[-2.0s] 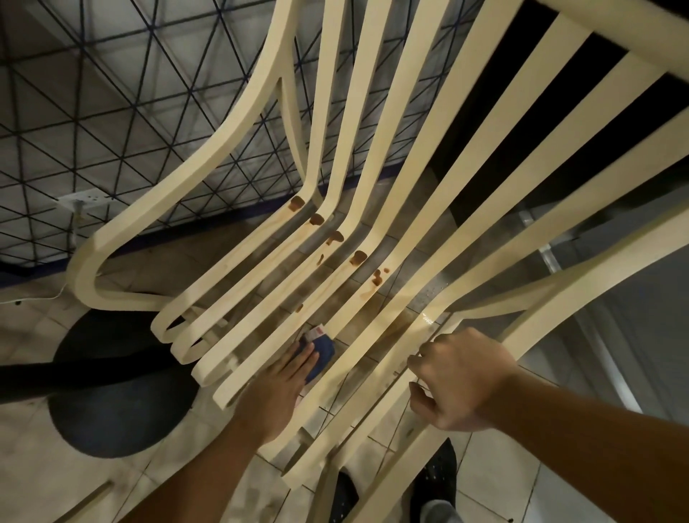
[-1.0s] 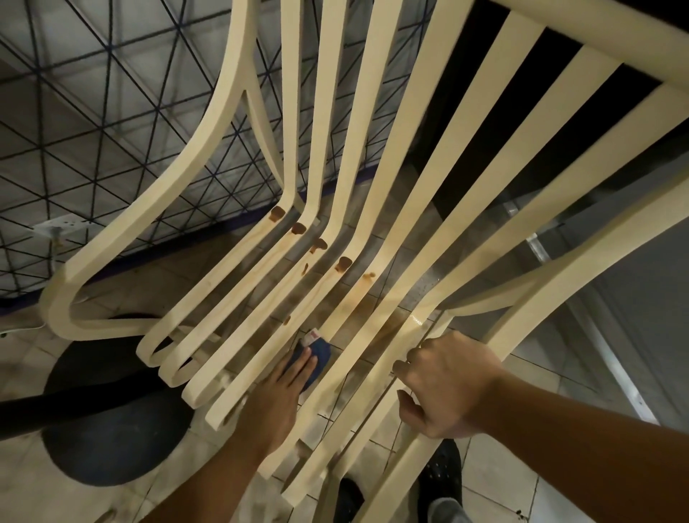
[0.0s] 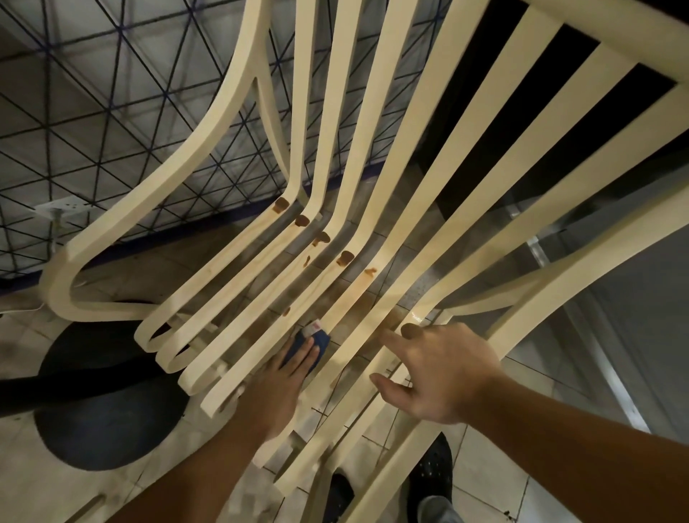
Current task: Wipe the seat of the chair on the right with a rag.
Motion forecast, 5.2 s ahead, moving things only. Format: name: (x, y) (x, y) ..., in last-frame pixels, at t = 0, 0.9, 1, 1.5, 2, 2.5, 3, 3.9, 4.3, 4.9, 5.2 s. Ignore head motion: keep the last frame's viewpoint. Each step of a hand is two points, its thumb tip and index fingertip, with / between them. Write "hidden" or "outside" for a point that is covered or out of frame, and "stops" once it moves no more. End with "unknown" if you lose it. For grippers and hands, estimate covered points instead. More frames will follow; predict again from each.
blue rag with a white tag: (307, 348) (344, 303) (352, 294) (348, 298) (342, 305) (366, 278) (335, 316) (275, 385) (349, 296) (327, 326) (297, 360)
left hand: (293, 407)/(307, 352) (334, 338)/(356, 294) (340, 326)/(364, 284) (336, 335)/(355, 291) (332, 345)/(352, 300) (357, 309)/(376, 268) (325, 353)/(337, 306) (266, 423)/(282, 369) (346, 322)/(359, 276) (308, 386)/(320, 333) (285, 387)/(296, 354)
right hand: (370, 379)/(376, 333) (377, 366)/(387, 335) (377, 366)/(387, 335) (376, 367)/(387, 336) (378, 366)/(390, 340) (382, 364)/(395, 339) (379, 364)/(393, 342) (380, 362)/(391, 333) (381, 367)/(387, 333) (382, 364)/(385, 329) (381, 365)/(383, 324)

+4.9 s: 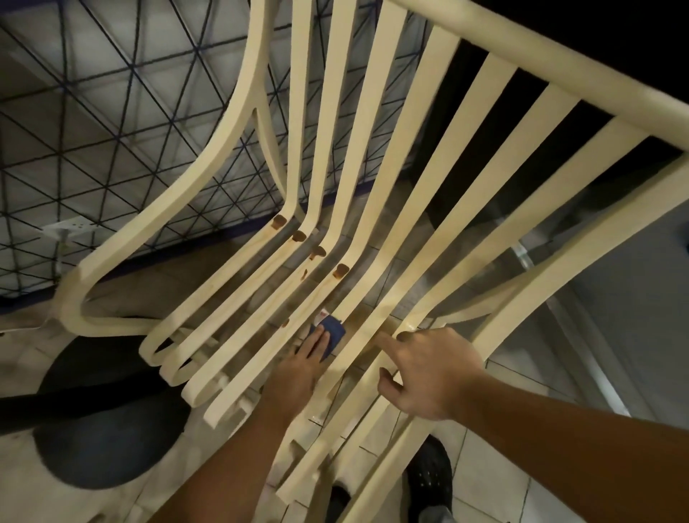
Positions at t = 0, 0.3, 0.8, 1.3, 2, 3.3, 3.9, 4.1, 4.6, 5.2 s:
blue rag with a white tag: (324, 338) (296, 370) (245, 382) (241, 411) (249, 392) (288, 346) (273, 365) (268, 369) (274, 364) (326, 300)
left hand: (307, 396)/(317, 344) (285, 397)/(295, 365) (222, 380)/(251, 353) (241, 395)/(244, 385) (229, 457)/(245, 392) (289, 365)/(286, 326) (263, 382)/(266, 365) (254, 399)/(261, 375) (264, 380)/(267, 349) (321, 320)/(324, 281)
right hand: (374, 370)/(378, 337) (374, 370)/(376, 333) (372, 368)/(373, 335) (371, 368)/(372, 333) (373, 369)/(373, 334) (375, 372)/(371, 336) (375, 368)/(378, 342) (373, 368)/(378, 341) (373, 367)/(381, 344) (374, 367)/(386, 349)

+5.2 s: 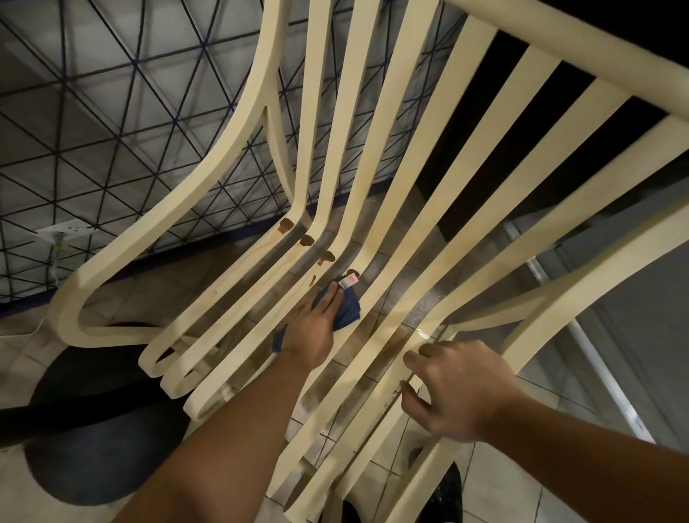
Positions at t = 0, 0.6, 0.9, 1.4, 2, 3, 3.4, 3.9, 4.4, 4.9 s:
blue rag with a white tag: (335, 307) (275, 381) (299, 351) (338, 299) (303, 342) (335, 306) (309, 334) (345, 290) (308, 335) (337, 295)
left hand: (329, 328)/(333, 287) (271, 399)/(271, 366) (305, 368)/(299, 336) (355, 321)/(340, 283) (312, 366)/(303, 334) (339, 333)/(338, 303) (308, 373)/(291, 344) (355, 317)/(337, 286) (315, 371)/(303, 340) (351, 322)/(343, 287)

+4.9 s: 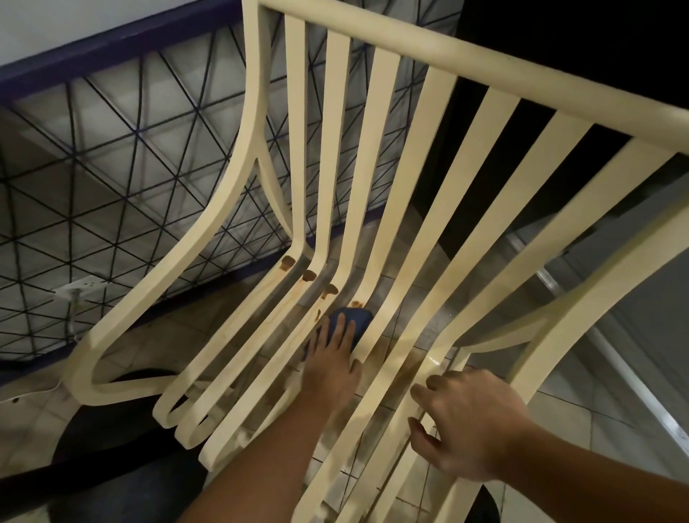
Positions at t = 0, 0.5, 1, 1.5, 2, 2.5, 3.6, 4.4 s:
blue rag with a white tag: (342, 329) (329, 345) (351, 316) (339, 334) (294, 396) (341, 326) (327, 356) (248, 470)
left hand: (359, 355)/(348, 319) (347, 387)/(337, 346) (373, 337)/(356, 303) (345, 359)/(336, 330) (317, 423)/(304, 389) (374, 338)/(351, 311) (333, 382)/(332, 340) (263, 491)/(251, 451)

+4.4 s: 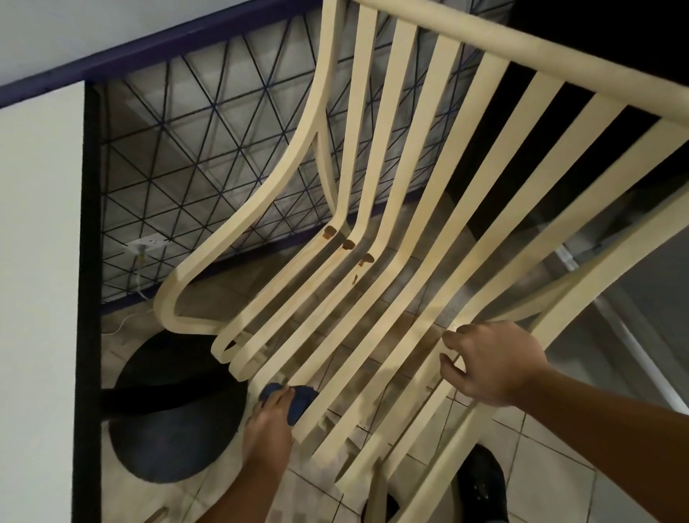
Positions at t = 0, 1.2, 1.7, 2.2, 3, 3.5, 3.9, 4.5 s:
blue rag with a white tag: (289, 402) (290, 383) (190, 379) (280, 368) (301, 339) (345, 290) (342, 295) (318, 320)
left hand: (301, 420)/(292, 388) (286, 370)/(297, 375) (221, 388)/(199, 383) (300, 383)/(274, 353) (310, 368)/(294, 342) (353, 304)/(341, 290) (354, 314)/(342, 286) (337, 334)/(326, 309)

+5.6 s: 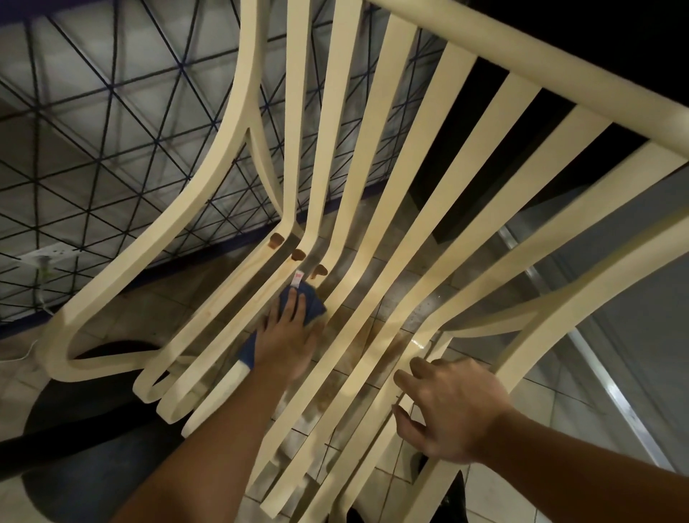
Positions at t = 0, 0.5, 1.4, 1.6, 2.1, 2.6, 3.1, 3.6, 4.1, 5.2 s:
blue rag with a white tag: (294, 311) (261, 348) (283, 324) (258, 354) (299, 300) (225, 388) (291, 308) (263, 342) (269, 337) (294, 308)
left hand: (319, 318)/(300, 293) (278, 370)/(263, 340) (308, 336)/(288, 307) (282, 375)/(261, 340) (331, 316)/(305, 285) (253, 414)/(230, 377) (325, 320)/(304, 290) (289, 364)/(272, 331) (293, 358)/(276, 323) (321, 321)/(305, 290)

